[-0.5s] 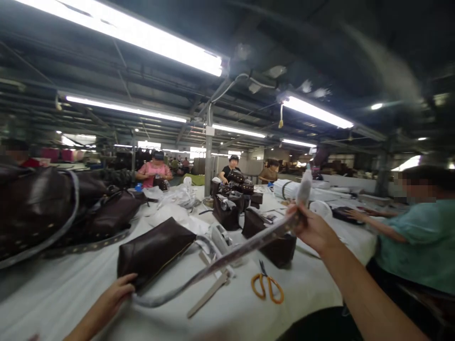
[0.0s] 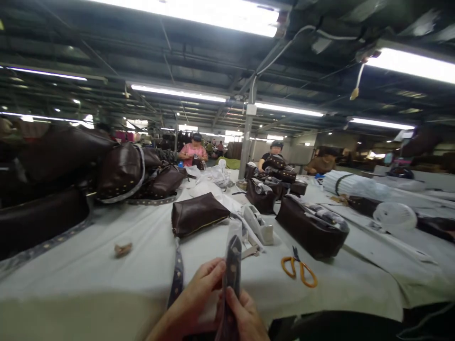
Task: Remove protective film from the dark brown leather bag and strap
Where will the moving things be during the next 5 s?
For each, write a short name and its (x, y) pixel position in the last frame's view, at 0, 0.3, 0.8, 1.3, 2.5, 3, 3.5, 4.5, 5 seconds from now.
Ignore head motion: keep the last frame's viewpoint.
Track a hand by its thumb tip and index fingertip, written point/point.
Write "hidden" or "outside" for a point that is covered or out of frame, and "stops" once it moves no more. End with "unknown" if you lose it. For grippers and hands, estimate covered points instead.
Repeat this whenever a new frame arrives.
studded strap in protective film: (233, 267) (200, 282) (195, 298) (202, 276) (200, 268) (201, 265) (205, 268) (210, 270) (201, 269)
left hand: (222, 261)/(230, 266) (206, 257)/(209, 268) (208, 272)/(210, 291) (203, 276)/(204, 285) (199, 274)/(200, 280) (203, 271)/(205, 271) (208, 262)/(204, 270) (207, 283)/(209, 279) (207, 262)/(203, 269)

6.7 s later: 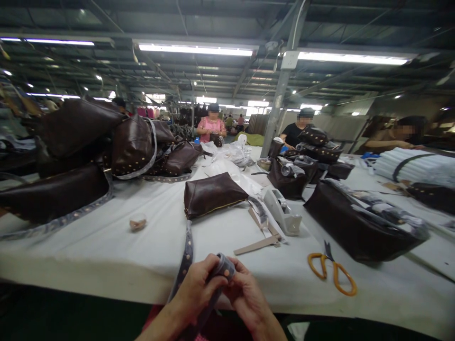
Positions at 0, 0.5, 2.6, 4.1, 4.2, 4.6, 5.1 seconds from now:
studded strap in protective film: (225, 269) (230, 281) (227, 266) (241, 266) (240, 266) (239, 264) (240, 269)
left hand: (222, 278)/(217, 279) (233, 290)/(234, 270) unknown
right hand: (224, 270)/(226, 261) (233, 273)/(224, 262) (232, 260)/(222, 249) unknown

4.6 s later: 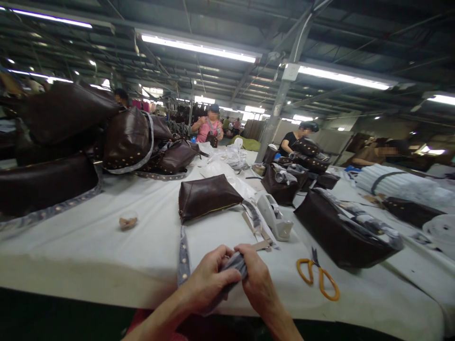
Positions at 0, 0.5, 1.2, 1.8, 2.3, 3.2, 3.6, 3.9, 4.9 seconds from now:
studded strap in protective film: (235, 268) (236, 273) (235, 269) (227, 258) (230, 254) (220, 246) (221, 241) (220, 234) (197, 228)
left hand: (238, 274)/(236, 264) (230, 287)/(232, 281) (227, 283)/(230, 265) (225, 273)/(226, 267) (223, 266)/(230, 254) (224, 251)/(227, 246) (215, 243)/(220, 248) (218, 237)/(218, 239) (193, 228)/(198, 235)
right hand: (243, 266)/(234, 252) (234, 260)/(230, 259) (234, 266)/(232, 257) (225, 256)/(218, 244) (234, 255)/(231, 244) (230, 244)/(220, 233) (224, 242)/(225, 235) (220, 232)/(223, 228) (254, 218)/(254, 217)

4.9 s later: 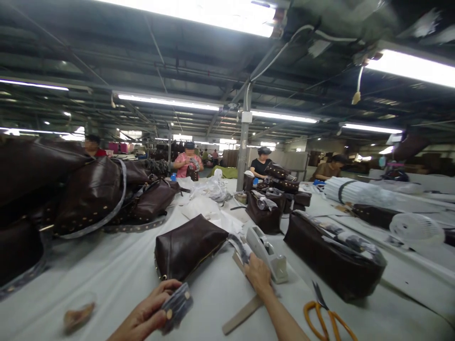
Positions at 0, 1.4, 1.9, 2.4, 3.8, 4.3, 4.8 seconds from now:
dark brown leather bag: (188, 246) (189, 276) (187, 266) (188, 268) (192, 265) (195, 264) (200, 260)
studded strap in protective film: (177, 305) (178, 338) (193, 307) (193, 305) (191, 313) (195, 309) (204, 302)
left hand: (171, 309)/(180, 316) (176, 339)/outside (185, 307)/(179, 315) (193, 310)/(187, 315) unknown
right hand: (247, 262)/(247, 261) (235, 337)/(225, 329) (214, 296)/(218, 305) (205, 295)/(210, 306) (198, 308)/(207, 298) (198, 310)/(211, 298) (216, 317)/(209, 275)

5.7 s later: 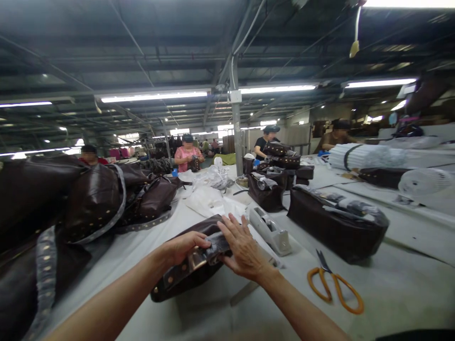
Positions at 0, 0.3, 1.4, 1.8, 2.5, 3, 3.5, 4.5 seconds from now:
dark brown leather bag: (193, 260) (200, 262) (198, 257) (185, 252) (180, 254) (183, 256) (184, 256) (188, 256)
studded strap in protective film: (208, 251) (217, 248) (211, 241) (195, 230) (192, 232) (198, 236) (201, 232) (204, 237)
beige paper strip: (244, 293) (244, 293) (251, 285) (264, 295) (229, 273) (219, 267) (211, 253) (209, 250)
left hand: (211, 247)/(212, 246) (216, 248)/(216, 249) (211, 241)/(209, 243) (194, 230)/(193, 230) (190, 234)/(190, 233) (195, 237)/(195, 237) (198, 237)/(201, 237) (200, 240)/(200, 240)
right hand: (222, 252)/(218, 225) (278, 270)/(268, 269) (259, 296)/(257, 283) (261, 297)/(259, 288) (210, 255)/(213, 269) (200, 254)/(200, 254) (201, 241)/(210, 240) (210, 268)/(208, 249)

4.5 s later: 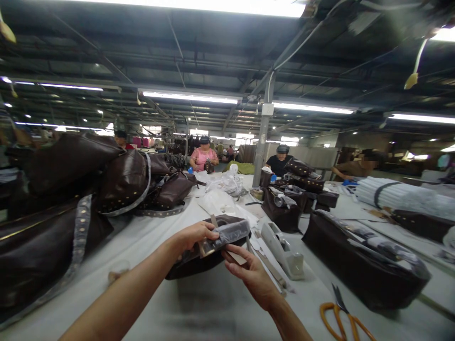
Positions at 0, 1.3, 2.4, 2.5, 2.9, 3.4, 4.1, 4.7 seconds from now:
studded strap in protective film: (224, 236) (223, 254) (225, 253) (224, 252) (221, 246) (227, 246) (226, 247) (225, 250)
beige paper strip: (229, 250) (227, 254) (221, 261) (220, 260) (217, 251) (217, 252) (217, 255) (219, 257)
left hand: (221, 238)/(218, 238) (227, 253)/(224, 254) (226, 254)/(224, 246) (227, 255)/(225, 244) (226, 246)/(223, 244) (226, 247)/(225, 244) (221, 250)/(222, 246) (226, 248)/(224, 249)
right hand: (230, 267)/(227, 248) (230, 252)/(232, 257) (231, 237)/(229, 241) (231, 237)/(229, 241) (230, 238)/(230, 235) (233, 251)/(228, 252) (234, 247)/(232, 248) (229, 243)/(235, 241)

